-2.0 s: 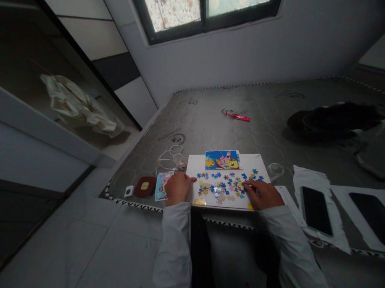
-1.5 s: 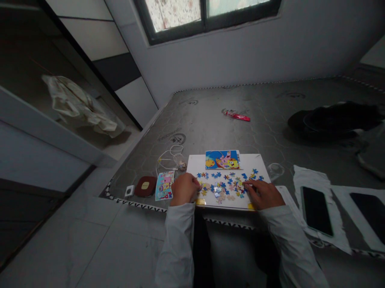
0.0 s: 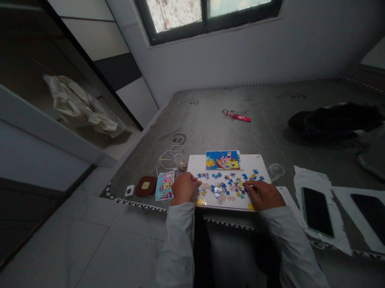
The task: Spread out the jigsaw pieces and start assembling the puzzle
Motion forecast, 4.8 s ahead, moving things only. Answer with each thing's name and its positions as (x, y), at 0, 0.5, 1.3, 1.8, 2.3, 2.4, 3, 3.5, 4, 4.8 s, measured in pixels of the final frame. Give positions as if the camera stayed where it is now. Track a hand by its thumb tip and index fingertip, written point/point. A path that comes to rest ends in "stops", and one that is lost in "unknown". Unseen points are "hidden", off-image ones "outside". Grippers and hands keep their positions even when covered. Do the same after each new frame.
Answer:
left hand: (200, 183)/(194, 182) (206, 187)/(202, 182) (207, 181)/(209, 179) (204, 180)/(208, 179) (206, 182)/(202, 180) (208, 181)/(203, 180) (204, 190)/(199, 187) (201, 178)/(201, 178) (202, 177)/(201, 177) (205, 189)/(201, 184)

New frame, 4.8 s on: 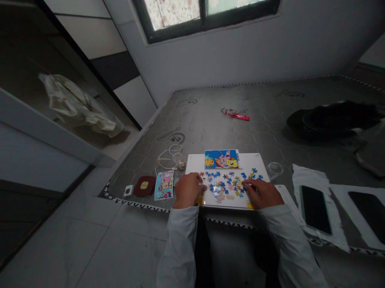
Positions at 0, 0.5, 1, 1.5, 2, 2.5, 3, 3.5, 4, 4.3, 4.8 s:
blue jigsaw piece: hidden hidden hidden (212, 188) (212, 190) (207, 195) stops
left hand: (205, 188)/(200, 183) (200, 186)/(196, 184) (201, 193)/(195, 188) (201, 186)/(196, 184) (212, 190)/(207, 185) (207, 190)/(205, 184) (204, 192)/(207, 185) (204, 188)/(207, 182) (207, 185)/(204, 182) (207, 185)/(206, 183) (210, 188)/(206, 186)

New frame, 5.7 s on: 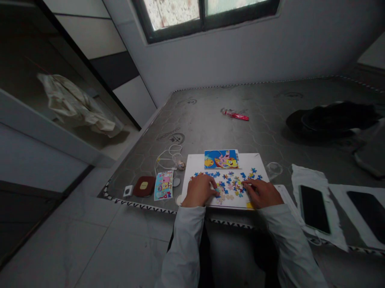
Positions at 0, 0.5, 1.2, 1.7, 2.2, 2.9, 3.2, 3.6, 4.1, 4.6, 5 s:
multicolored jigsaw piece: hidden hidden (218, 190) (216, 185) (216, 179) (216, 179) (219, 180) (221, 183) (221, 184) (221, 184) (217, 180)
left hand: (218, 195)/(216, 188) (211, 183)/(208, 183) (219, 192)/(213, 188) (217, 184)/(212, 185) (217, 179)/(212, 179) (219, 182)/(213, 180) (222, 182)/(216, 180) (220, 183)/(215, 180) stops
right hand: (246, 184)/(243, 183) (246, 185)/(243, 183) (246, 184)/(243, 183) (246, 185)/(243, 182) (246, 184)/(243, 183) (246, 185)/(243, 183) (241, 186)/(238, 183) (230, 192)/(223, 184) stops

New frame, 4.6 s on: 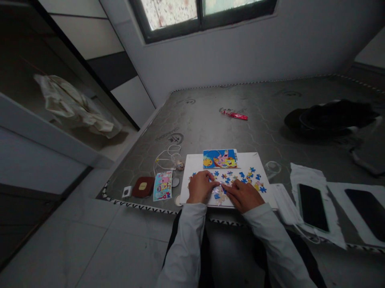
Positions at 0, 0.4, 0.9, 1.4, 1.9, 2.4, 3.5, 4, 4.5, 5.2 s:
left hand: (219, 183)/(213, 181) (217, 182)/(211, 180) (217, 187)/(212, 183) (216, 186)/(211, 181) (214, 188)/(208, 182) (214, 190)/(209, 184) (212, 197)/(212, 191) stops
right hand: (228, 193)/(222, 184) (230, 192)/(223, 185) (230, 194)/(224, 189) (225, 196)/(220, 191) (227, 195)/(221, 191) (225, 192)/(222, 187) (223, 200)/(220, 196) (223, 195)/(221, 193) (240, 191)/(241, 192) (236, 197)/(237, 195)

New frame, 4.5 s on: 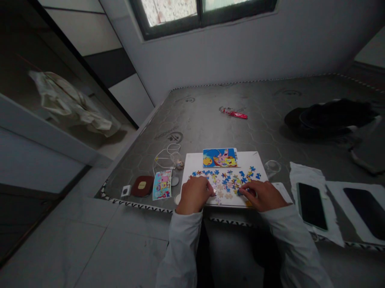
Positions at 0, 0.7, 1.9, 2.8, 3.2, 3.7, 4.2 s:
left hand: (212, 194)/(211, 193) (213, 195)/(212, 191) (218, 195)/(216, 190) (222, 199)/(220, 193) (222, 193)/(223, 193) (223, 200)/(222, 197) (220, 190)/(220, 184)
right hand: (241, 190)/(241, 191) (236, 196)/(237, 194) (233, 197)/(231, 198) (235, 195)/(232, 194) (238, 190)/(236, 189) stops

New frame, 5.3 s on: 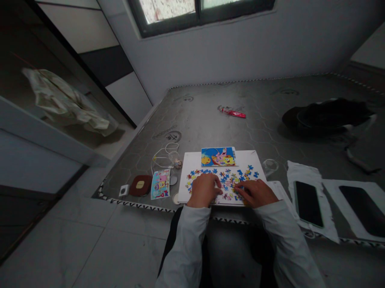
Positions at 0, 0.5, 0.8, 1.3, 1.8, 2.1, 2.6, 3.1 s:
blue and pink jigsaw piece: hidden hidden hidden (208, 177) (209, 174) (210, 176) (207, 168) (209, 166)
left hand: (221, 194)/(219, 187) (220, 196)/(219, 188) (216, 192)/(218, 187) (211, 181)/(207, 178) (213, 177)/(207, 177) (215, 180)/(208, 177) (209, 169)/(209, 166) (208, 176)/(213, 165)
right hand: (236, 189)/(234, 189) (236, 189)/(235, 188) (236, 189)/(235, 188) (236, 189)/(235, 189) (237, 189)/(235, 188) (237, 189)/(236, 189) (239, 188)/(238, 187) (246, 185)/(245, 185)

